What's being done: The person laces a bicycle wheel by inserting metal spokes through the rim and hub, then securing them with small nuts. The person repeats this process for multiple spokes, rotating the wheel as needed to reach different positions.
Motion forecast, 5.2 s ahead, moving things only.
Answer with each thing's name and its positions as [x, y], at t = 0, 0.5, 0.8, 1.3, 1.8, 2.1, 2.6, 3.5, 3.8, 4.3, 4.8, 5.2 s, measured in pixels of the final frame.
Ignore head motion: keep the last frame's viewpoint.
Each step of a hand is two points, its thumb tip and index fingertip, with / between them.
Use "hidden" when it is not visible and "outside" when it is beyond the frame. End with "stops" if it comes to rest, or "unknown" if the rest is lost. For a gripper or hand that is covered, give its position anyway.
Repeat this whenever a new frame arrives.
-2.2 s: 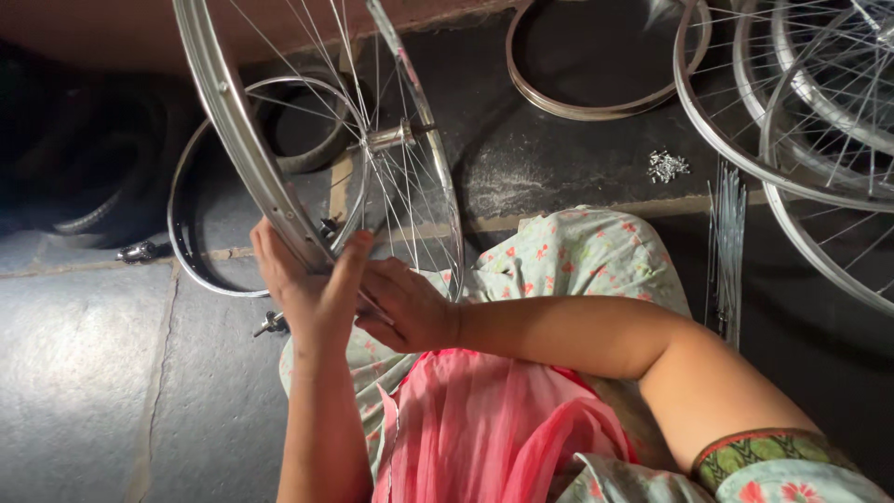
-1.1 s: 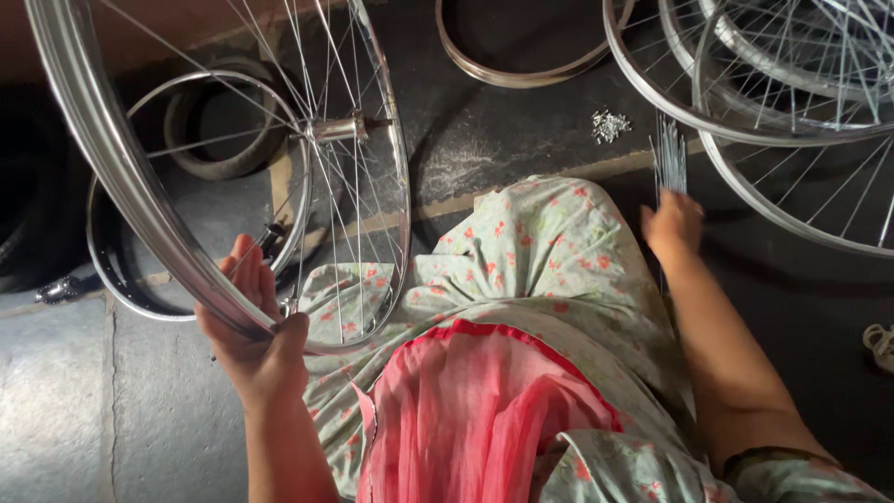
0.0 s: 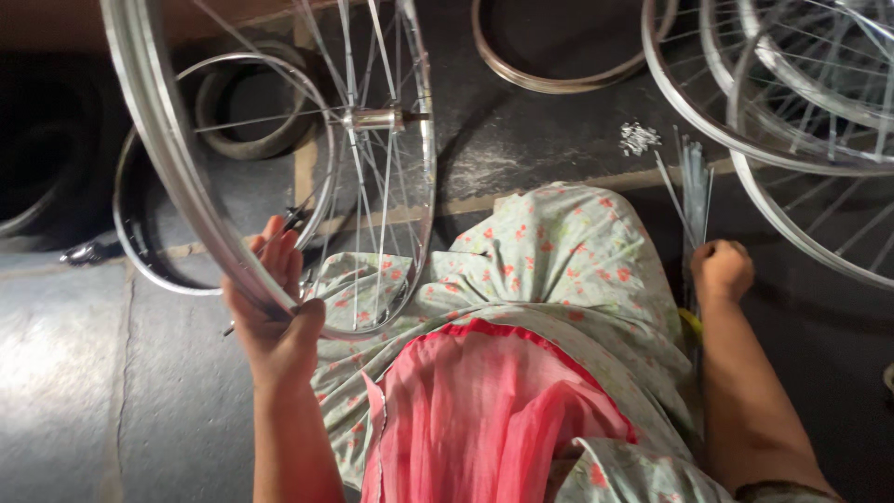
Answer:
partly laced bicycle wheel: [358, 120] [358, 117] [358, 118] [358, 119] [369, 88] [376, 72] [376, 66] [374, 64] [375, 63] [386, 63] [363, 108] [361, 117]
single metal spoke: hidden hidden hidden hidden [573, 17] [488, 57] [495, 70] [489, 69] [489, 71] [426, 84] [314, 119] [298, 124]
left hand: [314, 304]/[251, 242] [315, 304]/[254, 240] [316, 303]/[255, 239] [309, 299]/[245, 238] [292, 265]/[229, 198] [295, 237]/[233, 166] [290, 228]/[224, 167] [292, 232]/[223, 168] [294, 232]/[224, 168] [318, 242]/[251, 171] [325, 281]/[266, 223] [249, 145]/[259, 136]
right hand: [702, 232]/[707, 240] [689, 237]/[697, 238] [696, 238]/[701, 243] [714, 197]/[717, 208] [722, 7]/[717, 14] [600, 52]/[593, 55] [603, 46]/[593, 55] [595, 45]/[585, 54] [590, 47]/[581, 56] [515, 70]/[501, 74] [393, 121]/[412, 78] [391, 126]/[405, 88]

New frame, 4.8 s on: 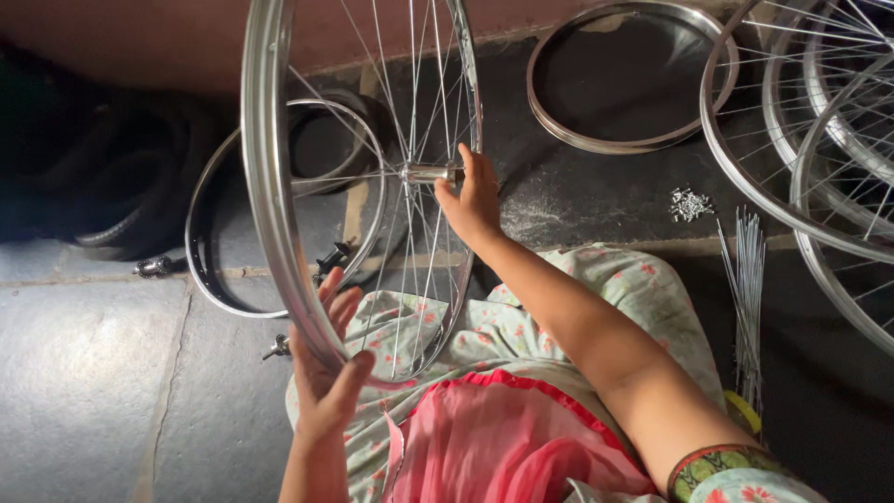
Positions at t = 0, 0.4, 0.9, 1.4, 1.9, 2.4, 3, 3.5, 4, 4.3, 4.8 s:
partly laced bicycle wheel: [413, 173] [410, 177] [401, 178] [391, 179] [397, 178] [389, 182] [407, 181] [411, 186] [416, 179] [436, 163] [427, 139]
single metal spoke: [366, 175] [351, 180] [310, 182] [287, 165] [314, 164] [316, 149] hidden hidden hidden hidden hidden
left hand: [360, 348]/[310, 284] [304, 201]/[314, 192] [262, 171]/[253, 167] [239, 160]/[215, 151] [302, 96]/[275, 91] [273, 118]/[280, 116] [285, 293]/[303, 250] [386, 357]/[346, 316] [357, 346]/[338, 322] [341, 315]/[320, 279] [330, 284]/[312, 244]
right hand: [440, 180]/[463, 142] [438, 186]/[455, 152] [427, 186]/[449, 149] [418, 187]/[439, 149] [421, 190]/[443, 154] [413, 191]/[435, 150] [413, 185]/[408, 169] [432, 204]/[422, 193] [512, 224]/[499, 203] [653, 200]/[647, 190] [675, 205]/[677, 210]

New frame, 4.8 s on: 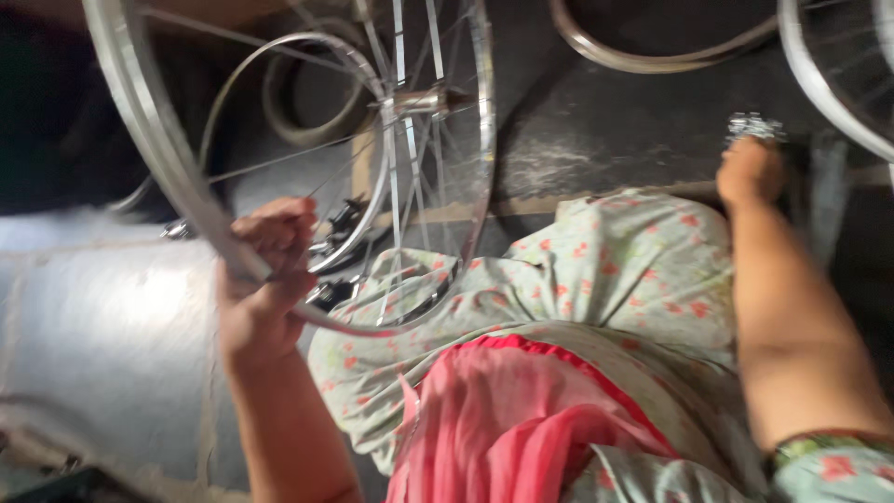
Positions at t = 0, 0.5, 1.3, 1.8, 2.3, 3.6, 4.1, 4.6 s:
partly laced bicycle wheel: [402, 103] [368, 148] [411, 196] [394, 209] [386, 224] [377, 231] [369, 226] [370, 212]
small spoke nut: hidden [683, 207] hidden hidden [531, 356] [454, 350] [454, 343] hidden
left hand: [308, 285]/[280, 245] [322, 292]/[291, 251] [451, 311]/[464, 300] [454, 334]/[469, 322] [457, 341]/[468, 329] [454, 312]/[474, 299] [451, 310]/[470, 293] [443, 309]/[465, 300]
right hand: [727, 139]/[729, 145] [701, 208]/[703, 196] [478, 403]/[474, 399] [481, 429]/[476, 422] [536, 394]/[537, 390] [466, 348]/[445, 359] [472, 361]/[451, 356] [487, 362]/[507, 331]

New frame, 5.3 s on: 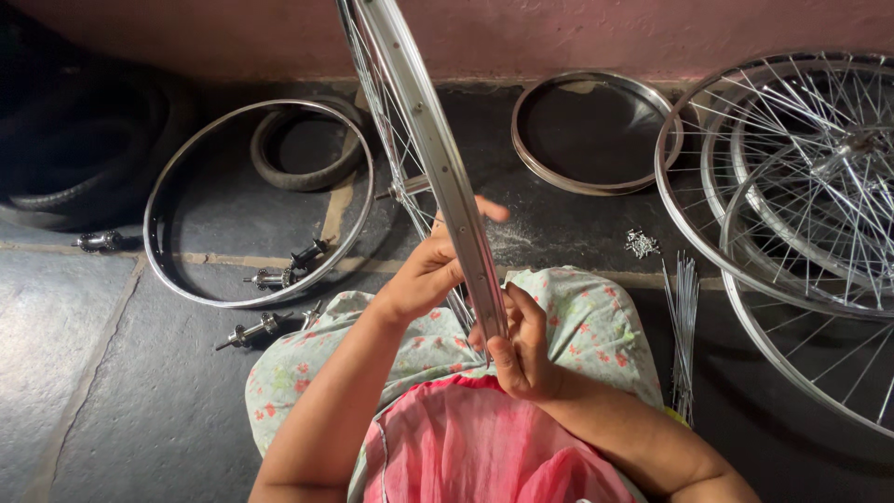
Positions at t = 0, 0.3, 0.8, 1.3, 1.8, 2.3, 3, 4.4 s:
partly laced bicycle wheel: [430, 183] [432, 183] [427, 184] [426, 187] [433, 190] [437, 187] [379, 178] [422, 178]
left hand: [476, 268]/[487, 280] [483, 274]/[495, 270] [463, 263]/[479, 263] [465, 234]/[470, 245] [462, 289]/[459, 282] [486, 312]/[496, 300] [367, 279]/[290, 230] [325, 330]/[309, 292]
right hand: [496, 342]/[513, 286] [497, 341]/[509, 285] [494, 330]/[501, 284] [492, 329]/[500, 286] [497, 328]/[512, 279] [495, 325]/[505, 286] [379, 376]/[371, 337] [689, 343]/[693, 347]

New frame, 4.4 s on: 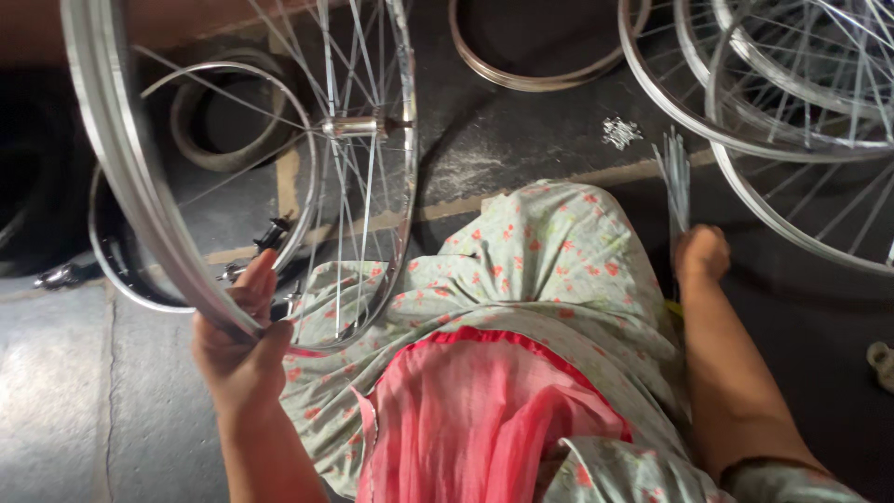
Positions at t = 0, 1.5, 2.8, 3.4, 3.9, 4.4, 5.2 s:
partly laced bicycle wheel: [338, 127] [334, 105] [328, 72] [335, 68] [336, 69] [333, 69] [306, 83]
single metal spoke: hidden [640, 116] [427, 44] [440, 71] [438, 75] [421, 76] [242, 104]
left hand: [285, 323]/[250, 292] [250, 299]/[203, 264] [253, 246]/[201, 194] [260, 245]/[208, 191] [263, 243]/[216, 191] [261, 254]/[211, 203] [141, 192]/[162, 149]
right hand: [684, 225]/[688, 228] [658, 177]/[660, 167] [507, 58]/[504, 52] [513, 70]/[508, 66] [513, 70]/[508, 69] [504, 47]/[514, 44] [370, 100]/[370, 90]

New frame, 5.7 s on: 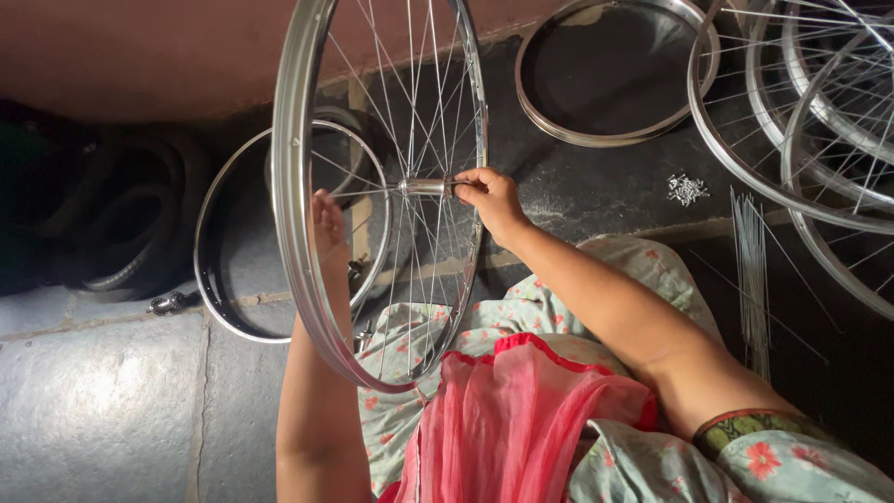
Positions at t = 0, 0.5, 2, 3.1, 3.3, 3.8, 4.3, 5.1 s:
partly laced bicycle wheel: [412, 186] [397, 194] [388, 197] [392, 194] [397, 197] [409, 192] [412, 195] [382, 203]
single metal spoke: [356, 193] [317, 208] [312, 207] [327, 218] [355, 248] [374, 258] [377, 269] [366, 276]
left hand: [302, 185]/[305, 181] [246, 218]/[226, 221] [246, 216]/[224, 213] [256, 235]/[275, 214] [287, 317]/[313, 291] [369, 341]/[346, 293] [368, 344]/[337, 310] [383, 363]/[364, 323]
right hand: [453, 186]/[451, 177] [436, 193]/[435, 185] [425, 194]/[424, 185] [429, 192]/[427, 181] [436, 195]/[435, 184] [414, 243]/[384, 234] [389, 286]/[388, 269] [393, 317]/[395, 310]

